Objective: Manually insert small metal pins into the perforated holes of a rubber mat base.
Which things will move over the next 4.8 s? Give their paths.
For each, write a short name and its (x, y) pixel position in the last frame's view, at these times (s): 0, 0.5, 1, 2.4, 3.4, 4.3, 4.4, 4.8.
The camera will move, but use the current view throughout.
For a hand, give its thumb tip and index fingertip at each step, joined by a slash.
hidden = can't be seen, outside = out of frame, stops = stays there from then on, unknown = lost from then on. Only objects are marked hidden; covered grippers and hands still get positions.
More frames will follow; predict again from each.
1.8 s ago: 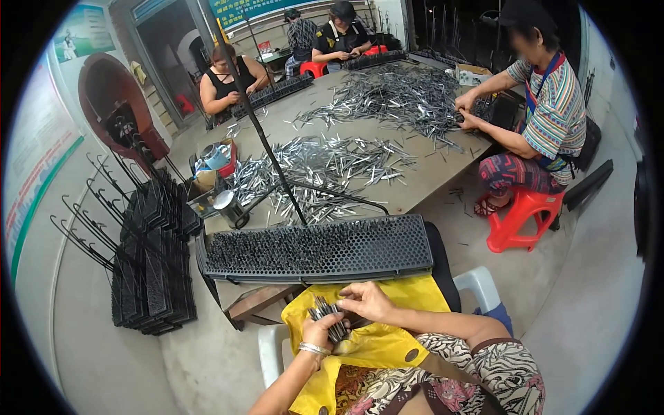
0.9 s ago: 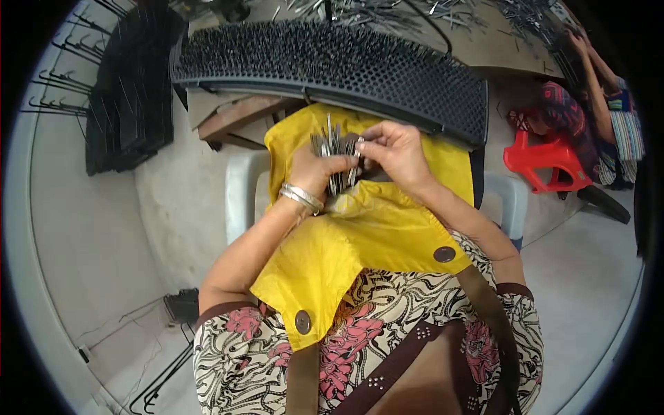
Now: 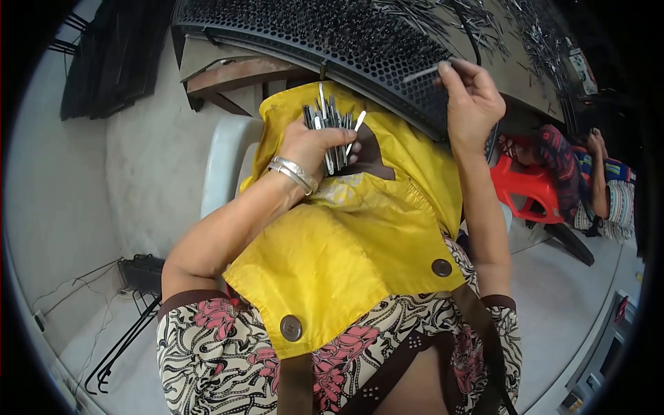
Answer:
flat metal pin: (425, 73) (409, 50) hidden hidden hidden hidden hidden hidden
flat metal pin: (355, 132) (356, 129) (362, 136) (409, 79) hidden hidden hidden hidden
flat metal pin: hidden hidden hidden hidden (355, 132) (403, 54) (397, 54) hidden
right hand: (445, 67)/(449, 63) (415, 45)/(418, 41) (368, 121)/(368, 112) (423, 69)/(428, 64) (375, 86)/(382, 77) (419, 48)/(422, 45) (409, 45)/(411, 44) (374, 95)/(376, 88)

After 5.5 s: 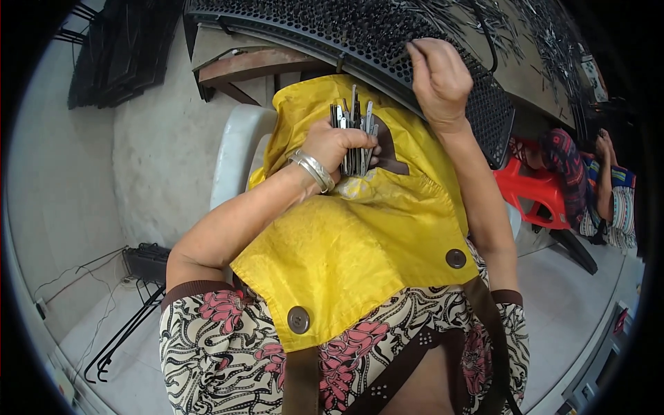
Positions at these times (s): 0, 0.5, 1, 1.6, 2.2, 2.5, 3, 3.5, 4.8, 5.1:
flat metal pin: hidden (373, 149) (450, 53) hidden hidden hidden hidden hidden hidden hidden
flat metal pin: hidden hidden hidden (370, 133) (451, 57) (429, 61) hidden hidden hidden hidden
flat metal pin: hidden hidden hidden hidden hidden hidden (385, 135) (436, 58) hidden hidden
flat metal pin: hidden hidden hidden hidden hidden hidden hidden hidden (425, 97) (442, 56)
right hand: (413, 46)/(416, 43) (378, 130)/(379, 126) (463, 50)/(467, 49) (379, 130)/(379, 121) (467, 57)/(473, 54) (437, 62)/(440, 56) (389, 126)/(389, 115) (445, 55)/(451, 46) (438, 87)/(440, 82) (452, 53)/(459, 49)

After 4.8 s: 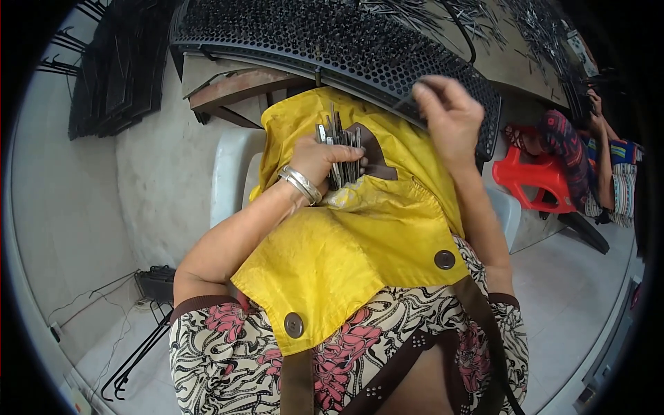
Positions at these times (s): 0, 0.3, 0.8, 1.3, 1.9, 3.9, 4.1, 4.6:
flat metal pin: (406, 99) (418, 55) hidden hidden hidden hidden hidden hidden
flat metal pin: hidden (363, 152) (360, 145) (394, 108) (390, 62) hidden hidden hidden
flat metal pin: hidden hidden hidden hidden hidden (388, 115) (402, 81) (377, 67)
left hand: (358, 151)/(355, 142) (363, 155)/(362, 148) (361, 154)/(359, 145) (362, 152)/(359, 143) (366, 153)/(361, 145) (370, 162)/(366, 143) stops
right hand: (417, 86)/(419, 81) (428, 50)/(434, 45) (391, 109)/(393, 96) (405, 96)/(406, 88) (399, 66)/(395, 56) (396, 106)/(395, 99) (416, 72)/(416, 64) (386, 69)/(383, 59)

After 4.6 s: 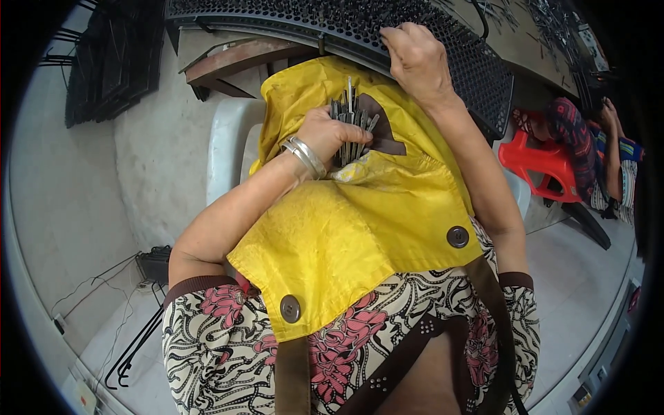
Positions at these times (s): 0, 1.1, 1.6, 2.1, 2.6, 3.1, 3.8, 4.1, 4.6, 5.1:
bundle of flat metal pins: (351, 129) (345, 129) (345, 127) (340, 125) (348, 128) (342, 125) (347, 125) (345, 123) (349, 129) (427, 113)
flat metal pin: (369, 131) (414, 33) hidden hidden hidden hidden hidden hidden hidden hidden
flat metal pin: hidden (365, 126) (364, 123) (374, 118) (419, 31) hidden hidden hidden hidden hidden
flat metal pin: hidden hidden hidden (360, 121) (367, 123) (362, 122) (399, 38) hidden hidden hidden
flat metal pin: hidden hidden hidden hidden hidden hidden hidden hidden (374, 126) (463, 30)
left hand: (372, 138)/(367, 120) (363, 128)/(363, 117) (366, 128)/(364, 114) (363, 121)/(364, 113) (369, 128)/(366, 115) (364, 118)/(364, 111) (368, 120)/(365, 113) (370, 121)/(366, 110) (370, 129)/(370, 116) (447, 113)/(437, 113)
right hand: (391, 39)/(388, 29) (429, 23)/(434, 20) (381, 98)/(380, 86) (384, 101)/(385, 92) (433, 26)/(440, 19) (379, 89)/(379, 79) (409, 29)/(412, 25) (391, 66)/(391, 55) (383, 109)/(383, 105) (476, 26)/(481, 24)

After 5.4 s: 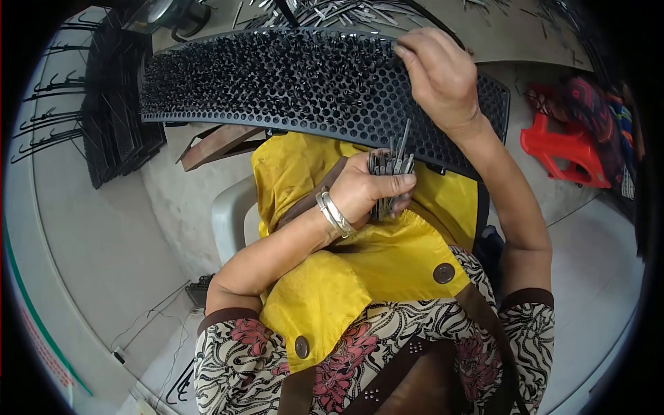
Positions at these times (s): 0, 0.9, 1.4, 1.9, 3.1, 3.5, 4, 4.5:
bundle of flat metal pins: (390, 182) (392, 182) (391, 180) (385, 181) (378, 175) (376, 177) stops
flat metal pin: hidden (405, 144) (405, 61) (375, 57) hidden hidden hidden hidden
flat metal pin: hidden hidden hidden hidden (403, 168) (401, 67) hidden hidden
left hand: (415, 180)/(407, 180) (420, 177)/(410, 172) (418, 178)/(410, 177) (413, 176)/(405, 176) (400, 170)/(407, 160) (398, 171)/(405, 161) (397, 174)/(398, 170) (403, 175)/(397, 169)
right hand: (407, 46)/(408, 39) (408, 122)/(406, 113) (426, 50)/(433, 49) (387, 56)/(386, 51) (411, 158)/(410, 158) (420, 64)/(422, 51) (381, 65)/(367, 55) (379, 74)/(381, 69)

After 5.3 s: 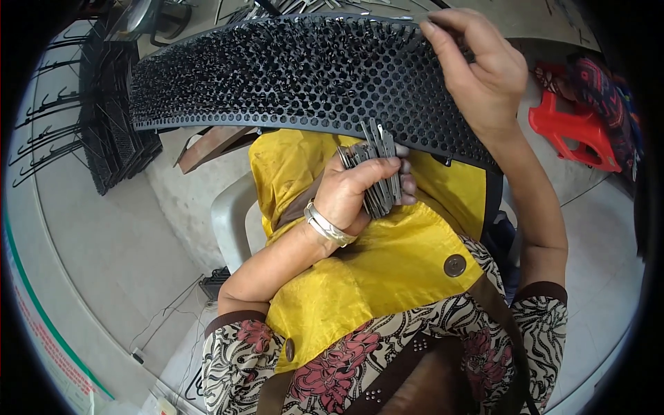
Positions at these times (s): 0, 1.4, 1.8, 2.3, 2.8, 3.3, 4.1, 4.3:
flat metal pin: hidden (408, 146) (415, 125) (402, 42) (397, 40) hidden hidden hidden
flat metal pin: hidden hidden (399, 146) (399, 144) (400, 142) (401, 139) (384, 47) hidden
right hand: (435, 30)/(441, 22) (413, 122)/(412, 111) (432, 103)/(431, 88) (416, 37)/(419, 24) (408, 43)/(408, 34) (404, 61)/(399, 52) (399, 50)/(396, 41) (394, 67)/(386, 57)

